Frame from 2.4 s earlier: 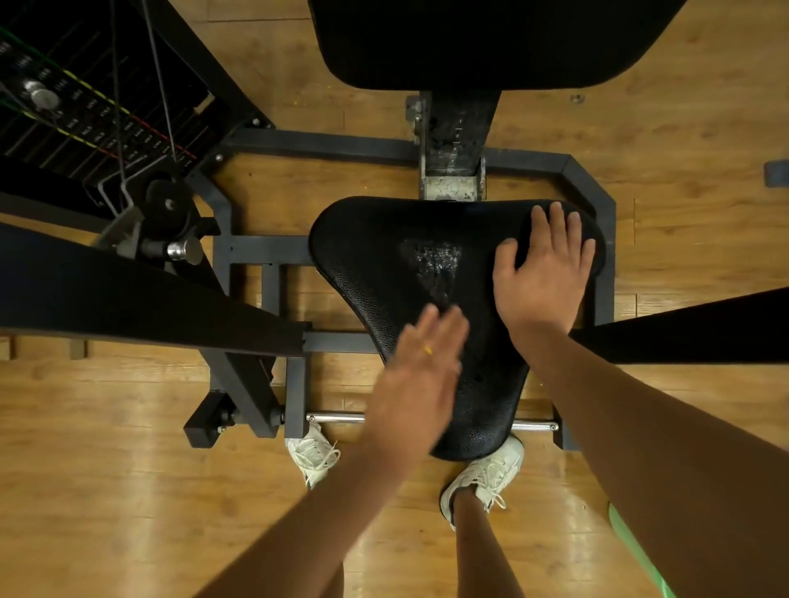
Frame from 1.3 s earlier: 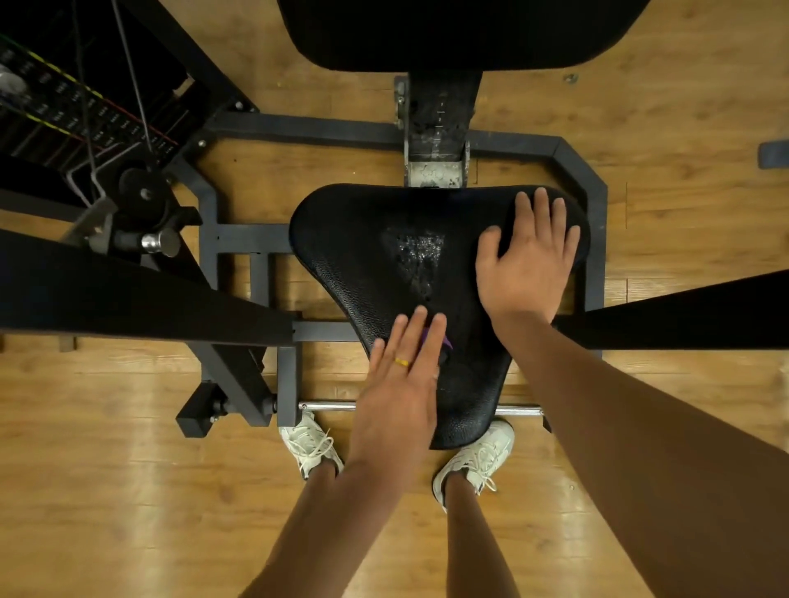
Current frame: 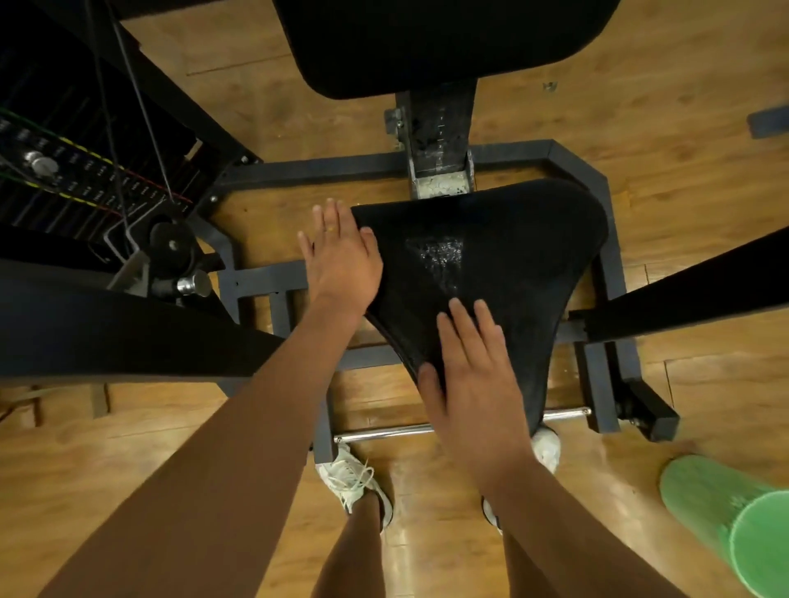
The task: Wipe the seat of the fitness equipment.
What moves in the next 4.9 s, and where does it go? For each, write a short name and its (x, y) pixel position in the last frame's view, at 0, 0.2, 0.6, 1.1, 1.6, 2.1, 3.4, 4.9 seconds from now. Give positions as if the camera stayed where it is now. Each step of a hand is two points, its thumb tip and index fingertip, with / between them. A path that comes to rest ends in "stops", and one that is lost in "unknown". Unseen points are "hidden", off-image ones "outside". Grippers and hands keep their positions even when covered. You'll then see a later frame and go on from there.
purple and black cleaning cloth: (456, 303) (453, 297) (468, 211) (471, 247) (482, 239) (378, 223) (437, 294) (422, 345)
right hand: (433, 358)/(448, 314) (455, 307)/(468, 270) (471, 221)/(476, 191) (476, 260)/(463, 230) (497, 247)/(468, 216) (377, 223)/(358, 196) (447, 311)/(439, 274) (436, 352)/(421, 319)

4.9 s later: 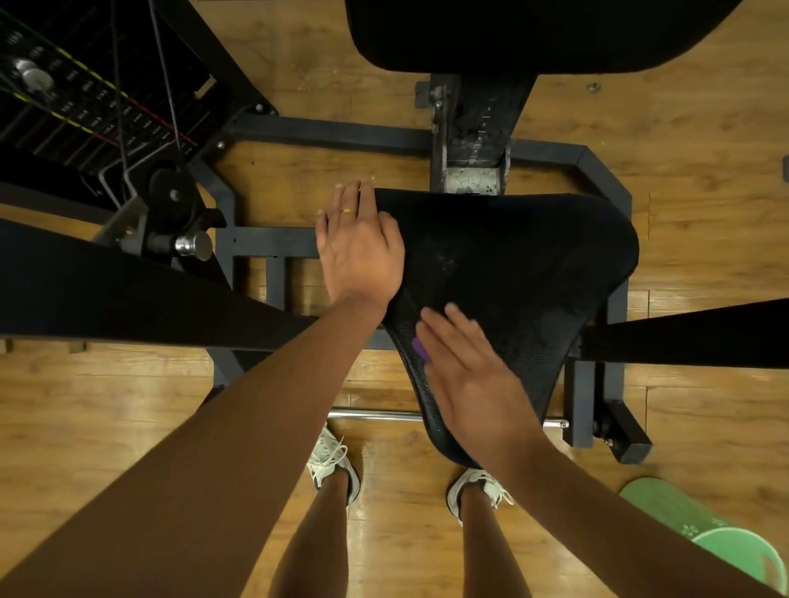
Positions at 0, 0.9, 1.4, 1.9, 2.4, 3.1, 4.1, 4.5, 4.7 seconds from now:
purple and black cleaning cloth: (423, 351) (433, 311) (430, 342) (460, 204) (474, 287) (630, 262) (646, 257) (586, 313) (607, 290)
left hand: (377, 211)/(362, 180) (374, 212)/(359, 183) (375, 214)/(360, 185) (375, 215)/(360, 188) (426, 234)/(417, 196) (551, 317)/(557, 271) stops
right hand: (437, 362)/(426, 324) (452, 319)/(431, 282) (441, 353)/(431, 317) (467, 213)/(471, 186) (485, 299)/(484, 265) (633, 266)/(637, 245) (655, 265)/(670, 250) (593, 323)/(617, 299) (612, 298)/(629, 279)

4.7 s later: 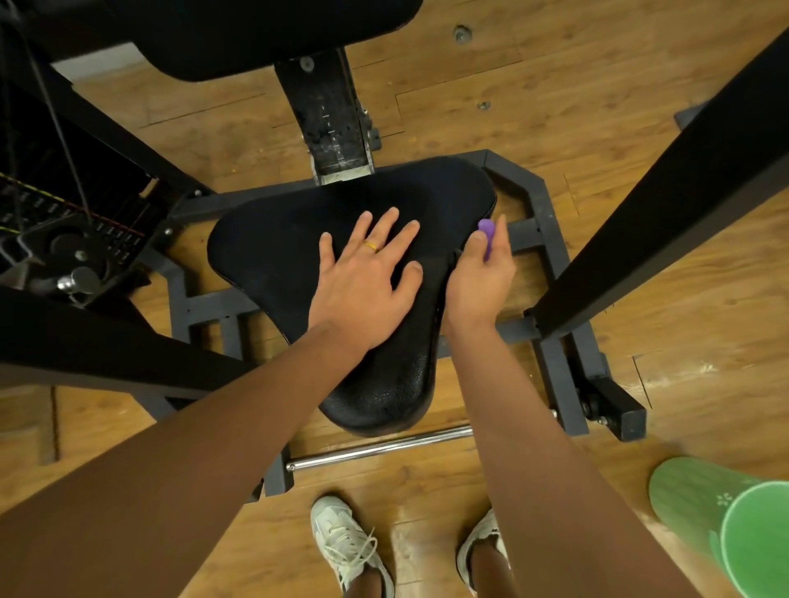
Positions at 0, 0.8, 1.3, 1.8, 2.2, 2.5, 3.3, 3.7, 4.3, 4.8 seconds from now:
purple and black cleaning cloth: (485, 237) (442, 331) (443, 336) (439, 372) (437, 365) (443, 364) (431, 412) (379, 379) (350, 456) (367, 439)
left hand: (413, 259)/(413, 218) (409, 261)/(410, 220) (409, 260)/(408, 222) (390, 323)/(402, 278) (388, 327)/(400, 283) (396, 323)/(406, 280) (390, 332)/(400, 289) (307, 390)/(308, 347) (367, 453)/(317, 433) (351, 425)/(320, 420)
right hand: (481, 237)/(501, 220) (441, 329)/(450, 295) (439, 341)/(443, 308) (438, 384)/(451, 345) (439, 375)/(450, 340) (452, 373)/(464, 337) (446, 405)/(457, 360) (373, 331)/(353, 294) (326, 294)/(310, 272) (323, 307)/(313, 269)

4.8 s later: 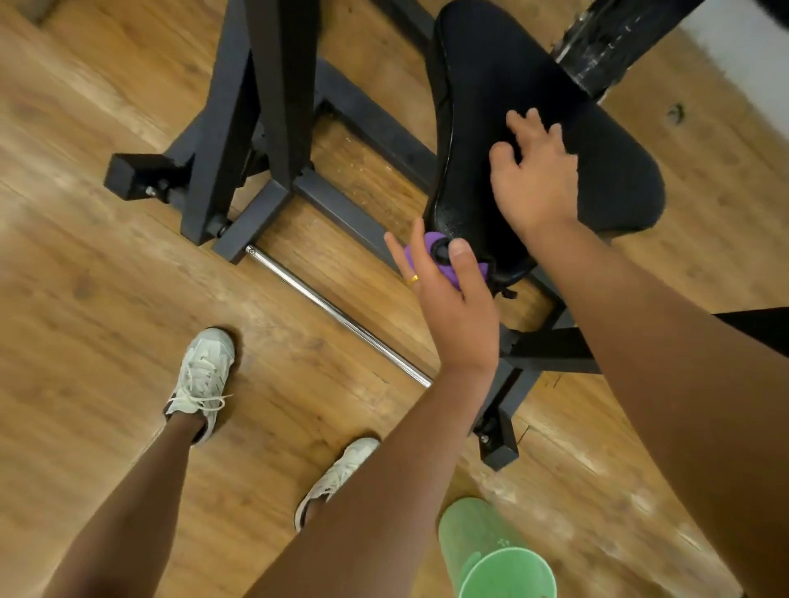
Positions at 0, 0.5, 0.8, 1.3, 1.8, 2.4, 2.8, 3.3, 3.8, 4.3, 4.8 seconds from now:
purple and black cleaning cloth: (445, 260) (436, 250) (406, 207) (415, 172) (442, 123) (427, 93) (433, 133) outside (430, 18) (417, 40) (420, 163)
left hand: (454, 236)/(418, 213) (439, 233)/(421, 191) (408, 191)/(371, 160) (423, 160)/(419, 136) (446, 112)/(450, 103) (437, 75)/(420, 62) (439, 120)/(430, 98) outside (426, 46)/(417, 31) outside (426, 133)/(442, 112)
right hand: (502, 142)/(514, 110) (492, 137)/(513, 106) (491, 133)/(513, 103) (475, 130)/(509, 95) (484, 130)/(518, 94) (483, 127)/(516, 95) (488, 129)/(519, 99) stops

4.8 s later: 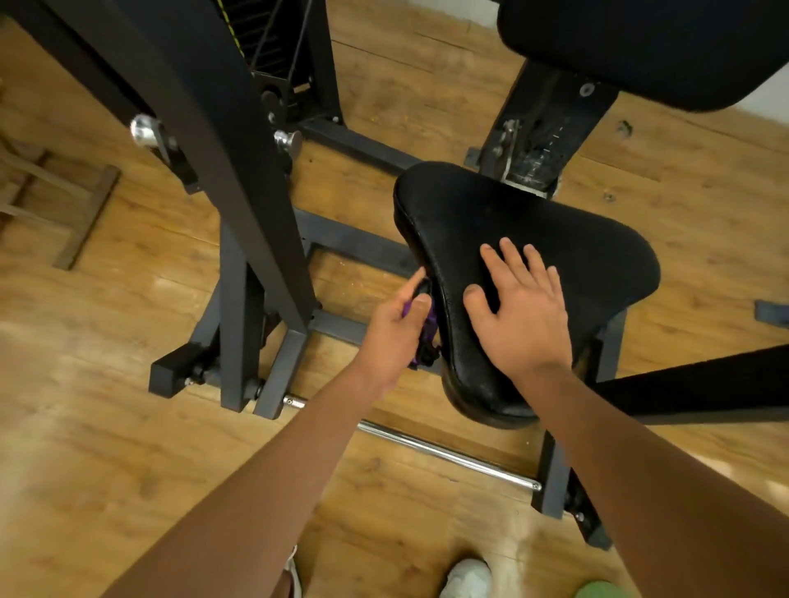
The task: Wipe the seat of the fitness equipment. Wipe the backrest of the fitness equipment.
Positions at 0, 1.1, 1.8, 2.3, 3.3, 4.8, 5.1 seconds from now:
purple and black cleaning cloth: (425, 323) hidden hidden hidden hidden outside outside
right hand: (476, 283)/(489, 244) outside unknown

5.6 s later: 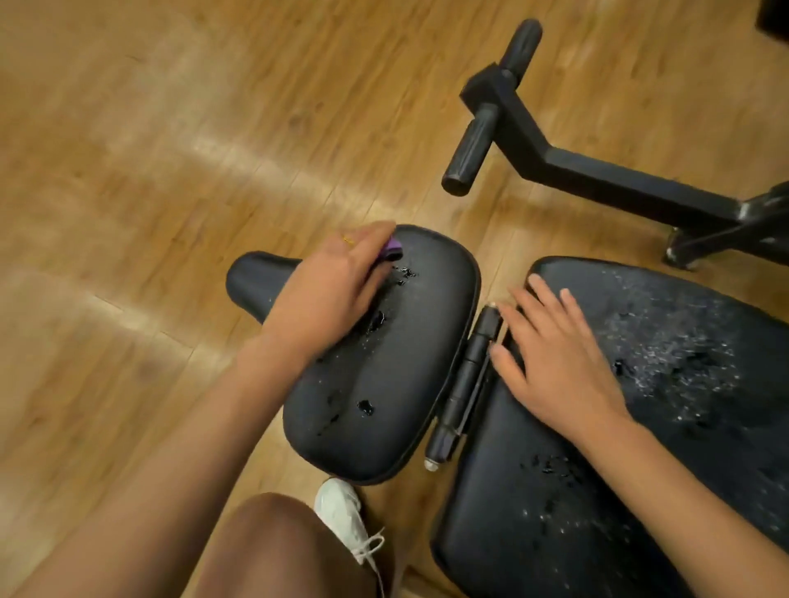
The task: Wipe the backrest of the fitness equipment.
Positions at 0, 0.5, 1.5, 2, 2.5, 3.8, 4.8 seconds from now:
purple and black cleaning cloth: (390, 250) (394, 278) (267, 252) (259, 257) (231, 284) (243, 282) (246, 289)
left hand: (383, 268)/(388, 234) (389, 288)/(393, 260) (265, 255)/(272, 236) (258, 260)/(270, 252) (225, 261)/(242, 257) (230, 267)/(248, 258) (232, 266)/(250, 266)
right hand: (493, 345)/(493, 301) (482, 350)/(486, 309) (492, 395)/(502, 332) (491, 391)/(500, 332) (373, 354)/(375, 303) (344, 344)/(347, 291) (340, 346)/(345, 292)

